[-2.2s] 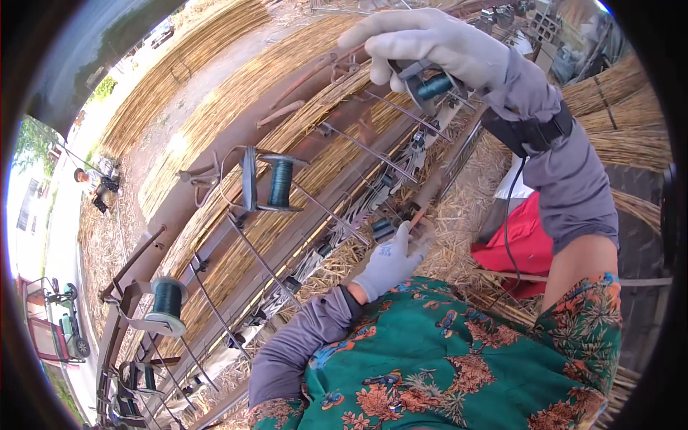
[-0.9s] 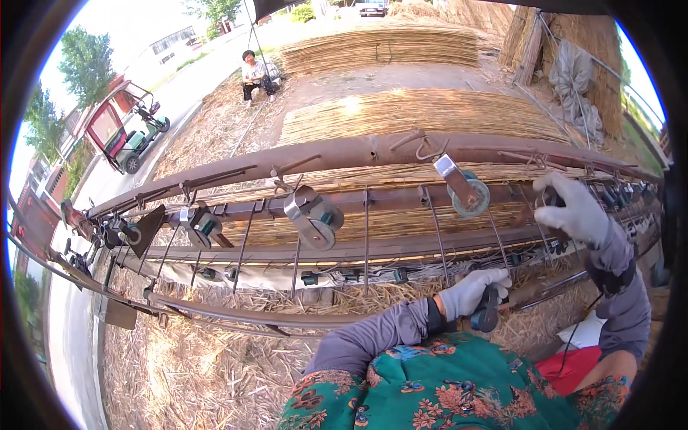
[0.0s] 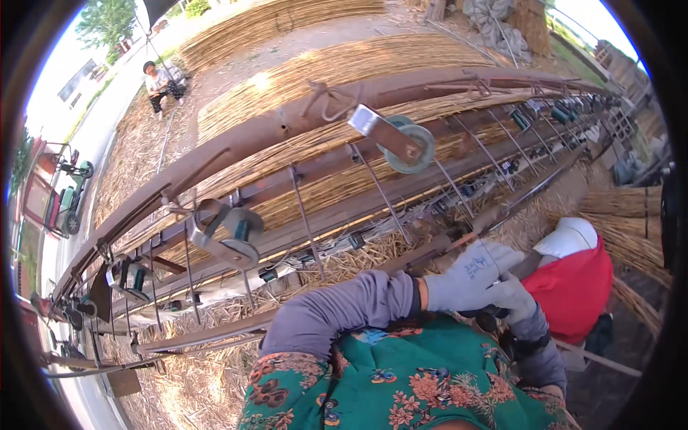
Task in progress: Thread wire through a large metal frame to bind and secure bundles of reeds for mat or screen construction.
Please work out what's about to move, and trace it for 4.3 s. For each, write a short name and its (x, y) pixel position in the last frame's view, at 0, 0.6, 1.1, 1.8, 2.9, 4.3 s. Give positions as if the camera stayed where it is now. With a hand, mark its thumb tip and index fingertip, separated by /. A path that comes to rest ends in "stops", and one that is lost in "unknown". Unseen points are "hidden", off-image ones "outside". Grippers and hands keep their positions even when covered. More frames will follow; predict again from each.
green wire spool in metal bracket: (495, 318) (461, 251) (425, 170) (463, 265) (431, 193) (499, 155)
small green wire spool: (482, 318) (452, 253) (406, 173) (457, 261) (411, 195) hidden
left hand: (509, 288)/(520, 255) (456, 169)/(453, 191) (375, 142)/(380, 141) (374, 128)/(376, 123) (373, 153)/(379, 152) (384, 242)/(374, 223)
right hand: (494, 302)/(481, 288) (460, 232)/(451, 239) (423, 140)/(407, 148) (462, 245)/(459, 243) (427, 161)/(412, 169) (479, 123)/(465, 92)

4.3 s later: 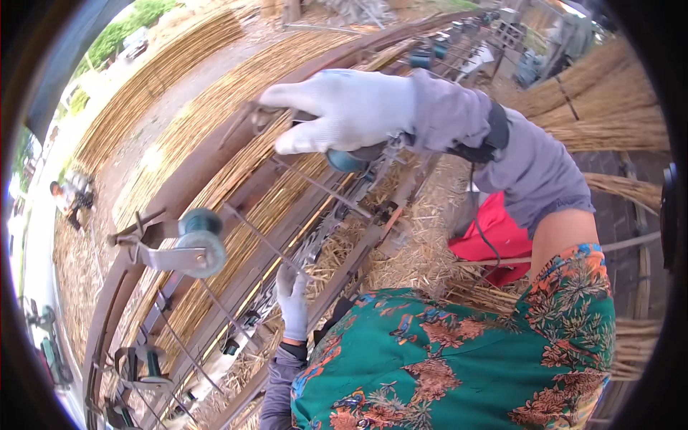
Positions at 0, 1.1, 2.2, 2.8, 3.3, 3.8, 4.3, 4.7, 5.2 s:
green wire spool in metal bracket: (350, 155) (201, 237) stops
green wire spool in metal bracket: (200, 243) (162, 314) (343, 382) (354, 415) (364, 375) (309, 344) (264, 313) (317, 318) (359, 364)
small green wire spool: hidden (259, 381) (315, 418) outside (349, 392) (194, 306) hidden hidden hidden
left hand: (302, 278)/(287, 264) (238, 362)/(253, 356) (303, 400)/(331, 389) (331, 418)/(322, 382) (253, 361)/(247, 353) (168, 318)/(176, 287) (170, 272)/(170, 264) (180, 260)/(178, 253) (179, 264)/(176, 259)
right hand: (288, 152)/(271, 117) (144, 383)/(116, 326) (327, 385)/(321, 375) (325, 429)/(309, 396) (343, 379)/(343, 376) (208, 294)/(195, 297) (248, 302)/(247, 310) (299, 311)/(300, 309) (341, 362)/(342, 362)

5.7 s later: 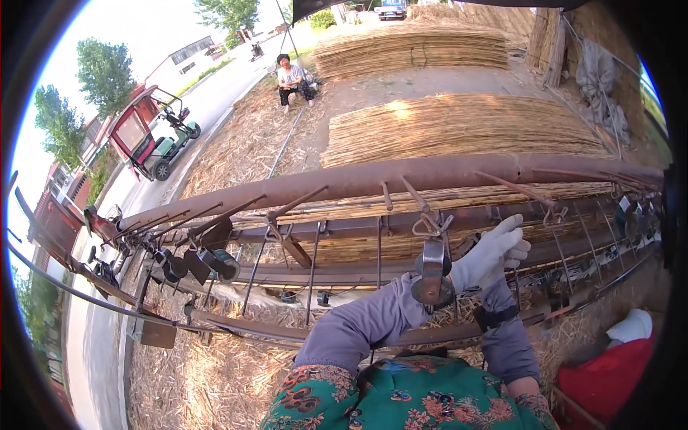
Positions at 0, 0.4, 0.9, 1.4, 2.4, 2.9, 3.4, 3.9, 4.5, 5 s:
green wire spool in metal bracket: (513, 329) (498, 280) (535, 353) (582, 255) (520, 249) stops
green wire spool in metal bracket: (433, 282) (433, 282) (433, 282) (433, 282) (454, 339) (426, 421) (438, 407) (426, 317) (426, 285) (455, 390)
small green wire spool: hidden (480, 284) (509, 374) hidden hidden hidden hidden hidden hidden hidden
small green wire spool: hidden hidden hidden hidden (420, 368) (403, 419) (418, 405) (414, 309) (413, 284) (442, 382)
left hand: (511, 222)/(517, 218) (460, 224)/(465, 223) (504, 272)/(511, 281) (463, 309)/(455, 283) (442, 332)/(459, 337) (444, 405)/(461, 406) (435, 366)/(446, 348) (430, 242)/(443, 259) (395, 211)/(400, 209) (421, 209)/(421, 204)
right hand: (490, 246)/(476, 244) (502, 262)/(479, 257) (529, 355)/(519, 331) (558, 240)/(563, 196) (445, 335)/(451, 312) (426, 415)/(437, 398) (431, 403)/(432, 391) (439, 302)/(426, 302) (437, 268)/(427, 269) (461, 369)/(459, 366)

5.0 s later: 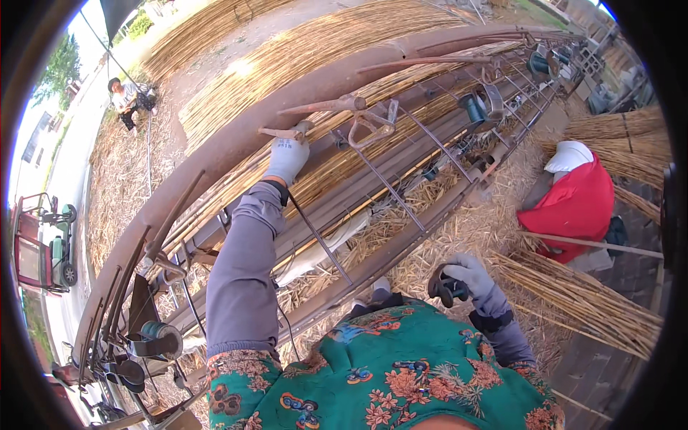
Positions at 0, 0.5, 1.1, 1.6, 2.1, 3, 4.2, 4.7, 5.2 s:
green wire spool in metal bracket: (456, 287) (432, 271) (394, 246) (507, 255) (453, 158) (395, 158) stops
green wire spool in metal bracket: (160, 341) (160, 341) (160, 341) (160, 341) (160, 341) (171, 353) (346, 426) (367, 419) (259, 295)
small green wire spool: (441, 288) (417, 278) (379, 260) (456, 311) hidden hidden hidden hidden hidden
small green wire spool: hidden hidden hidden hidden hidden (276, 347) outside (349, 414) (265, 341)
left hand: (312, 140)/(309, 134) (324, 146)/(349, 139) (307, 179)/(310, 169) (430, 294)/(453, 261) (351, 267)/(345, 250) (256, 318)/(273, 321) (329, 414)/(339, 387) (251, 315)/(252, 295) (178, 277)/(207, 259)
right hand: (448, 266)/(443, 264) (351, 183)/(338, 186) (384, 209)/(349, 229) (468, 228)/(421, 221) (410, 154)/(394, 82) (142, 334)/(135, 312) (333, 424)/(320, 398) (346, 407)/(349, 399) (255, 280)/(249, 279)

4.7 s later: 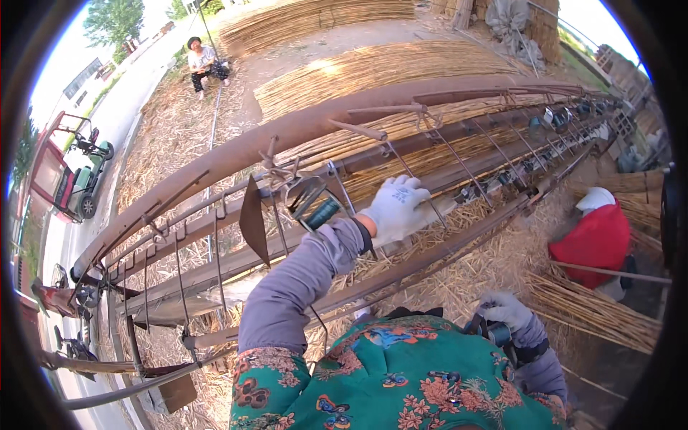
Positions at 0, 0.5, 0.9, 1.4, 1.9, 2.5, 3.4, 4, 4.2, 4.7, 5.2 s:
green wire spool in metal bracket: (496, 331) (397, 220) (395, 185) (439, 255) (462, 279) (406, 190) (508, 223) (419, 171) stops
green wire spool in double metal bracket: (315, 206) (315, 206) (315, 206) (315, 206) (315, 206) (315, 206) (315, 206) (315, 206) (315, 206) (330, 197) (404, 318)
small green wire spool: (479, 328) (418, 249) (366, 190) hidden hidden (378, 199) (405, 239) (393, 237) (389, 237) (380, 235) (380, 235)
small green wire spool: (340, 249) (340, 249) (340, 249) (340, 249) (340, 249) (340, 249) (340, 249) (350, 265) (354, 271) (365, 289) (369, 319)
left hand: (427, 211)/(428, 196) (393, 148)/(411, 151) (352, 161)/(358, 162) (356, 150)/(352, 147) (433, 211)/(423, 221) (353, 163)/(361, 163) (433, 245)/(431, 234) (331, 209)/(322, 205) (357, 225)/(358, 221) (348, 252)/(358, 269) (373, 290)/(391, 283)
right hand: (484, 314)/(478, 314) (405, 201)/(391, 204) (391, 166)/(376, 166) (439, 233)/(440, 235) (465, 258)/(460, 257) (392, 168)/(375, 172) (505, 138)/(453, 138) (430, 140)/(423, 68) (314, 234)/(306, 147) (336, 190)/(335, 172) (398, 303)/(398, 304)

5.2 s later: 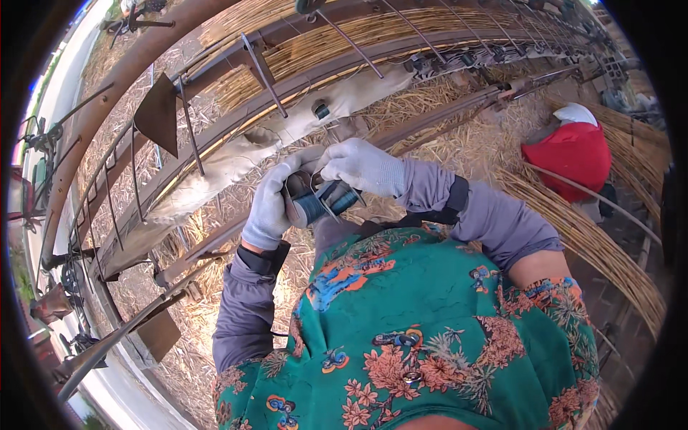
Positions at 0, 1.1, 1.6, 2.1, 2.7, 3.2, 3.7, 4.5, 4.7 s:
green wire spool in double metal bracket: (338, 196) (329, 228) (288, 162) (258, 112) (349, 176) (349, 158) (237, 70) (261, 197) (255, 167)
small green wire spool: (305, 204) (314, 231) (277, 173) (249, 125) hidden hidden (226, 86) hidden hidden
left hand: (290, 160)/(317, 152) (253, 159)/(248, 153) (203, 47)/(232, 40) (192, 67)/(197, 63) (217, 51)/(219, 46) (282, 124)/(277, 125) (191, 74)/(204, 65) (210, 79)/(213, 76) (197, 64)/(211, 67)
right hand: (325, 175)/(328, 178) (301, 210)/(302, 207) (252, 70)/(239, 78) (247, 95)/(238, 108) (337, 159)/(340, 157) (335, 140)/(337, 144) (248, 55)/(220, 68) (219, 171)/(205, 189) (224, 196)/(213, 138)

